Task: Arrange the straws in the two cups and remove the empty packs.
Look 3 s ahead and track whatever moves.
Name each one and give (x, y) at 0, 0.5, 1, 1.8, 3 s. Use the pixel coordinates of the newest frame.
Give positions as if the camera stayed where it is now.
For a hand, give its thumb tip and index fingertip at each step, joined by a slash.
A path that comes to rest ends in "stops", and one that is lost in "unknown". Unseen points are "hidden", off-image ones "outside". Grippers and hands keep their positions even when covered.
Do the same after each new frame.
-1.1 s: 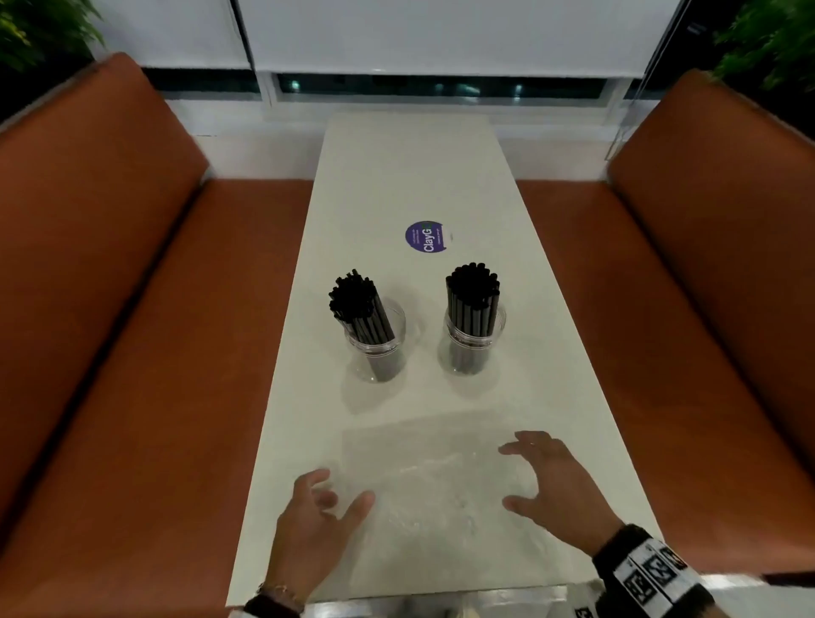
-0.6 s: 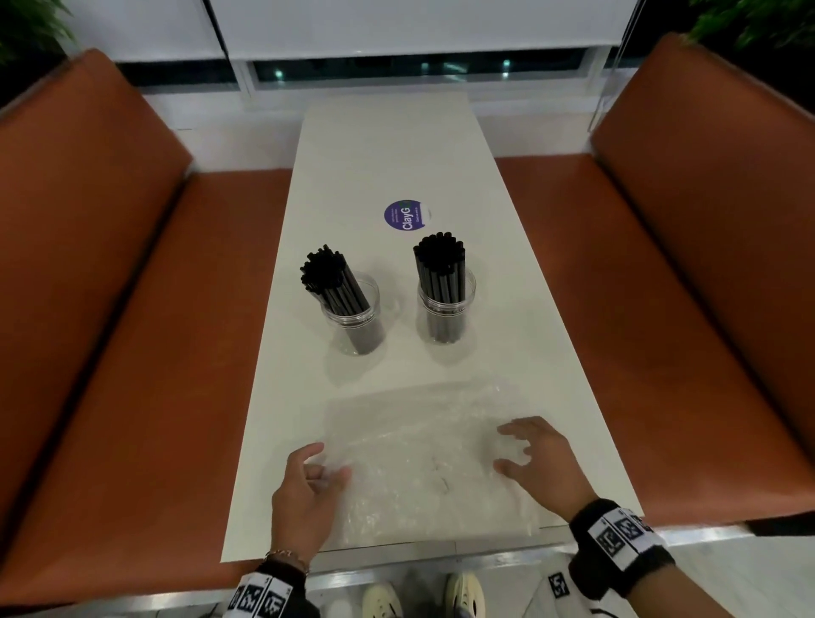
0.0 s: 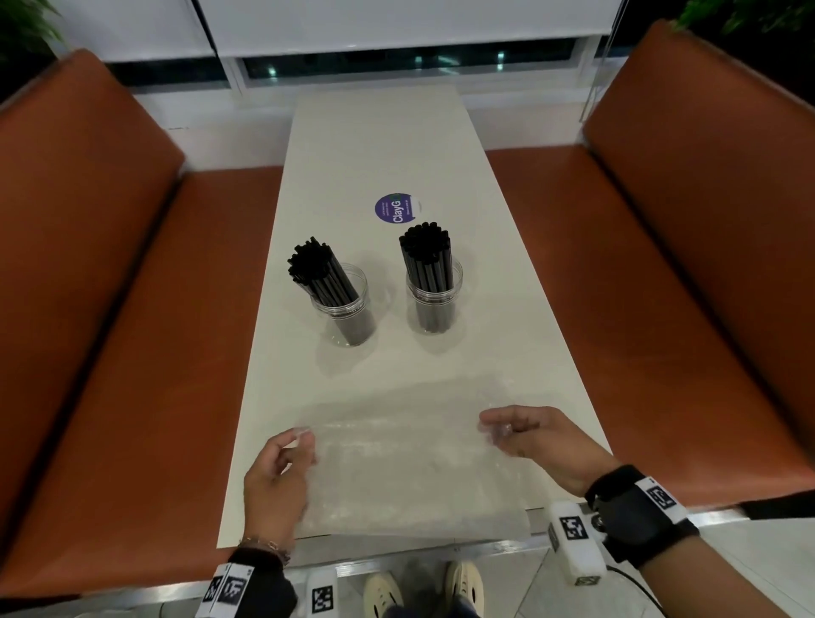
clear empty plastic pack: (410, 463) (408, 452) (414, 428) (433, 456) (443, 471)
left hand: (307, 434)/(310, 432) (306, 444)/(299, 419) (325, 465)/(311, 459) (377, 468)/(340, 450) (410, 456)/(426, 453)
right hand: (504, 447)/(483, 421) (496, 465)/(484, 403) (511, 408)/(508, 401) (494, 405)/(507, 395) (489, 453)/(468, 450)

